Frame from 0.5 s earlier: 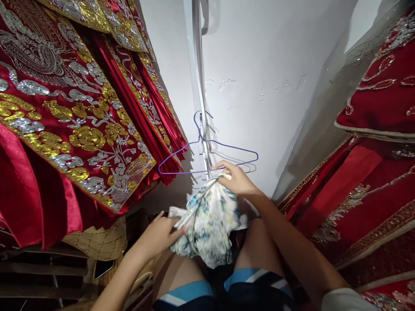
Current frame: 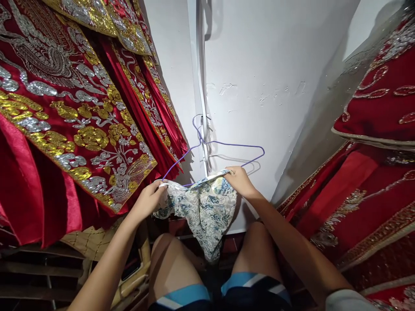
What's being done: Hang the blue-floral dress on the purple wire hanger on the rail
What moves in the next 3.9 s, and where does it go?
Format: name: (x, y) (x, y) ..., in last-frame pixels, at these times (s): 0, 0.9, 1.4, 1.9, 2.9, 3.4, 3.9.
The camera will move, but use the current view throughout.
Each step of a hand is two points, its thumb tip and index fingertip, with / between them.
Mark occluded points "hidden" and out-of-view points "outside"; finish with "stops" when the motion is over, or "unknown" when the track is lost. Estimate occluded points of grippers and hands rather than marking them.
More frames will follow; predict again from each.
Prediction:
blue-floral white dress: (206, 210) (214, 197) (216, 192) (207, 204) (185, 253) (208, 202) (211, 206)
purple wire hanger: (207, 157) (213, 151) (208, 148) (205, 154) (194, 212) (208, 150) (197, 160)
left hand: (169, 186)/(167, 192) (178, 164)/(180, 160) unknown
right hand: (226, 175)/(230, 180) (251, 163)/(251, 148) (261, 147)/(257, 153) (265, 160)/(253, 164) (255, 216)/(248, 216) (276, 168)/(273, 170) unknown

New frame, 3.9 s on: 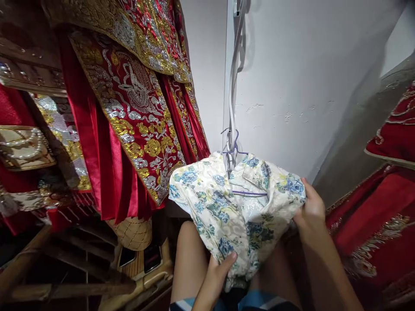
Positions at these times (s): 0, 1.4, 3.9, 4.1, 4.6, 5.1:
blue-floral white dress: (235, 212) (222, 214) (262, 236) (252, 260) (242, 245) (222, 227)
left hand: (231, 249)/(225, 232) (224, 249)/(215, 239) (259, 230)/(261, 235) (245, 220)/(248, 208) (220, 252)/(213, 256) (191, 206)/(194, 209)

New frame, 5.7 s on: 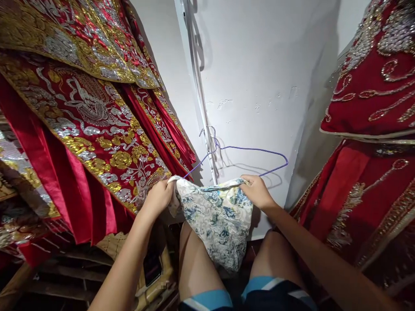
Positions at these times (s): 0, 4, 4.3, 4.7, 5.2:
blue-floral white dress: (217, 218) (208, 215) (207, 211) (204, 212) (216, 199)
purple wire hanger: (224, 161) (212, 164) stops
right hand: (240, 183)/(244, 188) (229, 223)/(225, 233) (231, 210)/(230, 228) (227, 213)/(231, 227) (223, 227)/(223, 235)

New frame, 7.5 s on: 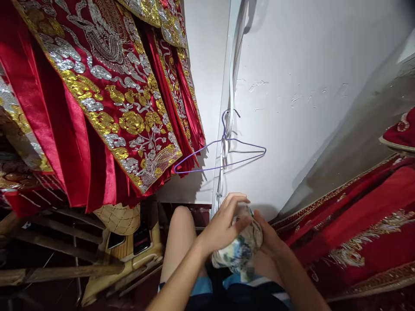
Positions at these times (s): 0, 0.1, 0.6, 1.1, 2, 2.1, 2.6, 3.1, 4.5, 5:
blue-floral white dress: (240, 244) (235, 245) (226, 215) (217, 207) (232, 208) (235, 205) (236, 203) (232, 203) hidden (224, 202)
purple wire hanger: (223, 151) (223, 151) (223, 151) (230, 156) (237, 155) (233, 150) (230, 152) (227, 152) hidden (226, 156)
left hand: (251, 218)/(256, 209) (244, 219)/(248, 216) (196, 207)/(187, 214) (186, 177)/(185, 180) (203, 165)/(203, 167) (200, 165)/(200, 168) (194, 155)/(189, 151) (194, 159)/(193, 159) unknown

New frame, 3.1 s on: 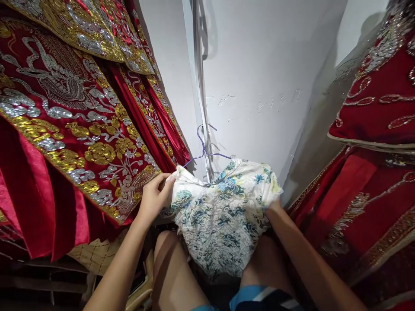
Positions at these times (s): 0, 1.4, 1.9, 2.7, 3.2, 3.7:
blue-floral white dress: (219, 216) hidden (212, 215) (205, 216) (206, 214) (219, 201)
purple wire hanger: (209, 164) hidden (203, 170) (206, 169) stops

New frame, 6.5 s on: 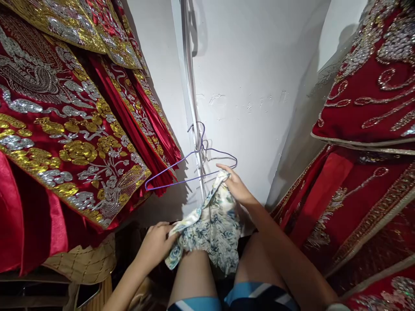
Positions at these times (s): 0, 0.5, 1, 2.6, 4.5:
blue-floral white dress: (211, 225) (203, 229) (199, 228) (215, 210) hidden
purple wire hanger: (197, 165) (197, 165) (211, 170) (202, 164) hidden
left hand: (179, 229)/(175, 240) (158, 225)/(152, 230) (157, 180)/(158, 181) (167, 165)/(170, 166) unknown
right hand: (222, 176)/(215, 167) (224, 191)/(229, 195) (226, 193)/(231, 198) (244, 177)/(238, 177) outside/(231, 282)

